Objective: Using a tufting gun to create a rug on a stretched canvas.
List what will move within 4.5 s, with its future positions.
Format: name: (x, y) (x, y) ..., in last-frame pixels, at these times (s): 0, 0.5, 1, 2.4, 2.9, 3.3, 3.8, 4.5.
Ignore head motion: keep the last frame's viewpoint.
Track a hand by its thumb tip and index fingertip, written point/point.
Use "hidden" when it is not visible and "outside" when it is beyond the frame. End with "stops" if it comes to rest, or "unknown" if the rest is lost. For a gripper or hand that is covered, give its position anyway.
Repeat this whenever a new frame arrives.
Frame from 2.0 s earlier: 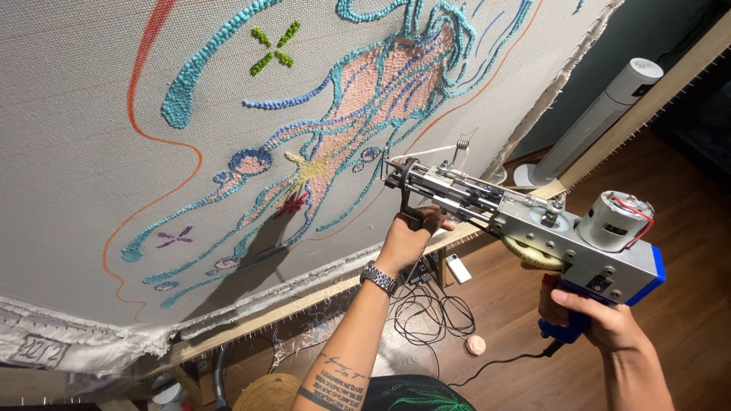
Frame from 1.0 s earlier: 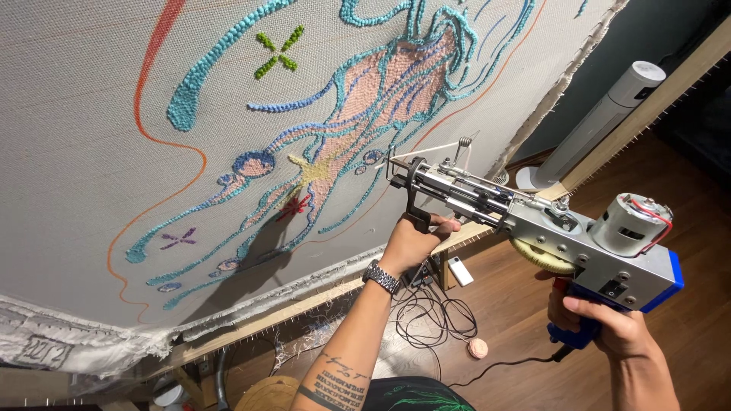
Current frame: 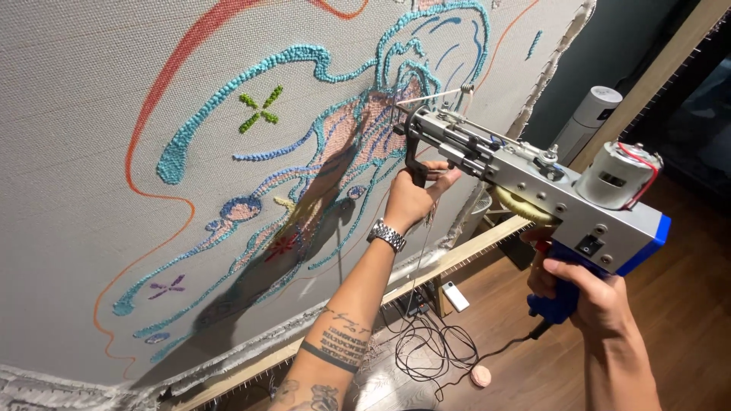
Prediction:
silver and blue tufting gun: (539, 191) (534, 182) (521, 171) (491, 166) (535, 174) (562, 180) (540, 183) (519, 168)
left hand: (456, 177)/(448, 173) (452, 172)/(444, 167) (448, 159)/(438, 153) (430, 151)/(420, 142) (441, 160)/(447, 163) (457, 160)/(462, 163) (452, 179)/(451, 184) (445, 167)/(441, 169)
right hand: (551, 265)/(532, 241) (547, 257)/(529, 237) (530, 244)/(515, 219) (489, 232)/(493, 251) (550, 254)/(542, 237) (576, 268)/(567, 244) (555, 268)/(534, 233) (536, 246)/(526, 227)

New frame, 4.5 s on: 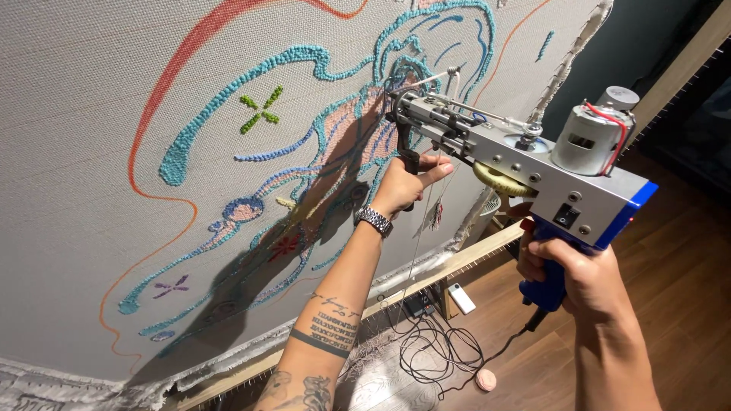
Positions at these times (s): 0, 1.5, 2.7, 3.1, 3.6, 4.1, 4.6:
silver and blue tufting gun: (523, 170) (530, 167) (542, 188) (542, 187) (517, 173) (482, 175) (495, 172)
left hand: (448, 169)/(445, 170) (442, 154)/(445, 157) (452, 173)/(451, 184) (451, 169)/(449, 181) (447, 161)/(447, 162) (429, 152)/(423, 154) (436, 147)/(418, 153)
right hand: (538, 249)/(528, 229) (548, 252)/(540, 231) (556, 271)/(543, 247) (555, 267)/(543, 239) (534, 256)/(527, 234) (497, 253)/(496, 233) (508, 253)/(507, 234)

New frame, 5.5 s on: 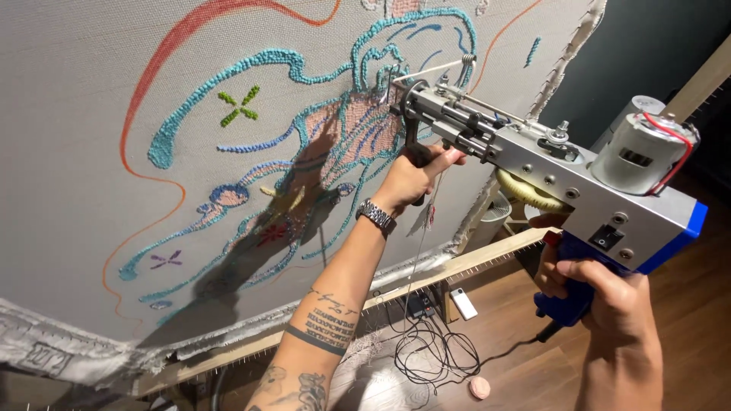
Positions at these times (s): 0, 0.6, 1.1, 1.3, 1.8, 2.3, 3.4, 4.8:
silver and blue tufting gun: (554, 179) (530, 176) (509, 160) (501, 160) (536, 167) (529, 165) (466, 154) (495, 162)
left hand: (456, 151)/(462, 166) (450, 171)/(452, 171) (441, 159)/(444, 159) (440, 156)/(440, 160) (458, 162)/(453, 162) (453, 160)/(448, 161) (422, 141)/(415, 140) (430, 151)/(418, 149)
right hand: (569, 269)/(554, 243) (549, 257)/(534, 235) (526, 238)/(513, 212) (516, 241)/(502, 210) (557, 248)/(543, 225) (552, 246)/(539, 217) (471, 221)/(481, 231) (502, 237)/(499, 213)

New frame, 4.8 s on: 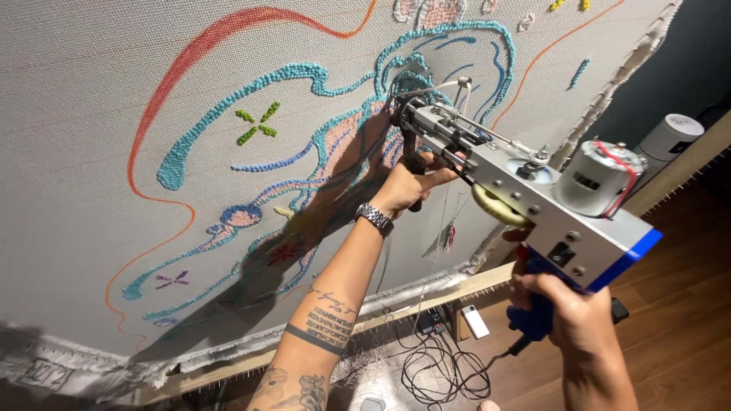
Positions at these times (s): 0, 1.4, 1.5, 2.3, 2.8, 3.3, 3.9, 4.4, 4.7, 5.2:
silver and blue tufting gun: (522, 195) (544, 205) (540, 202) (484, 184) (487, 178) (520, 190) (585, 213) (607, 229) (636, 243) (623, 247)
left hand: (451, 177)/(438, 174) (461, 184)/(463, 187) (464, 185)/(459, 188) (435, 167)/(429, 166) (440, 156)/(434, 150) (447, 174)/(450, 175) (483, 190)/(488, 195) (497, 184)/(494, 195) (503, 192)/(501, 173) (404, 122)/(405, 128)
right hand: (527, 281)/(525, 254) (556, 296)/(540, 260) (552, 295)/(537, 258) (484, 268)/(482, 265) (479, 258)/(483, 263) (526, 281)/(525, 246) (599, 316)/(592, 273) (609, 334)/(597, 288) (628, 346)/(617, 275) (621, 349)/(617, 283)

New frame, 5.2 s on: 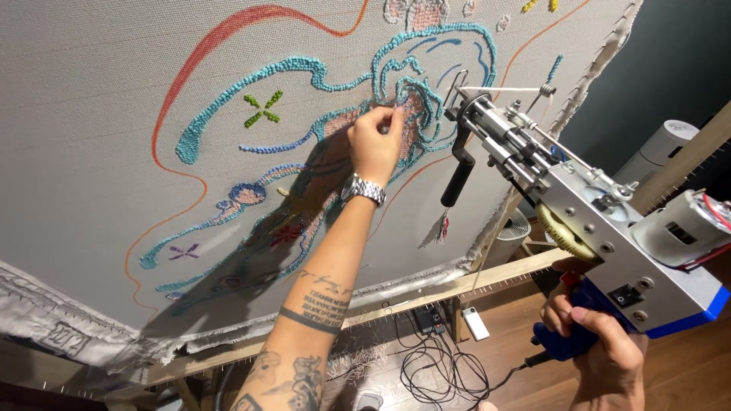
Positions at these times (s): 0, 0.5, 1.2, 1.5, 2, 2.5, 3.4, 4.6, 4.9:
silver and blue tufting gun: (588, 223) (576, 221) (557, 225) (555, 218) (554, 230) (556, 226) (571, 210) (528, 179) (475, 172)
left hand: (398, 110)/(400, 115) (391, 111)/(383, 111) (419, 178)/(424, 167) (456, 215)/(456, 192) (445, 221)/(454, 214) (452, 212)/(460, 214) (473, 190)/(473, 195) (462, 163)/(458, 170) (438, 156)/(434, 152)
right hand: (582, 314)/(583, 257) (574, 317)/(565, 265) (570, 306)/(555, 266) (580, 295)/(556, 248) (561, 295)/(542, 274) (569, 291)/(557, 278) (573, 281)/(551, 246) (533, 252)/(524, 233) (477, 238)/(483, 246)

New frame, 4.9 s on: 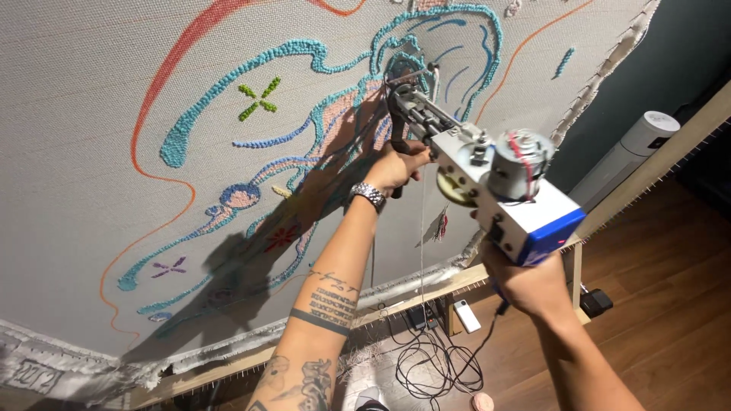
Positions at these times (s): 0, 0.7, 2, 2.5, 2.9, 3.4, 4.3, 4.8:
silver and blue tufting gun: (472, 171) (481, 173) (585, 205) (622, 234) (605, 229) (590, 243) (552, 250) (558, 249)
left hand: (430, 154)/(425, 150) (428, 150)/(423, 142) (481, 180)/(490, 176) (413, 138)/(403, 131) (370, 107)/(367, 102) (421, 212)/(433, 190) (445, 247)/(457, 240) (451, 243)/(456, 248)
right hand: (480, 242)/(488, 250) (475, 244)/(477, 257) (597, 303)/(584, 258) (627, 332)/(604, 273) (616, 323)/(602, 294) (611, 330)/(592, 284) (579, 323)/(554, 300) (582, 318)/(566, 301)

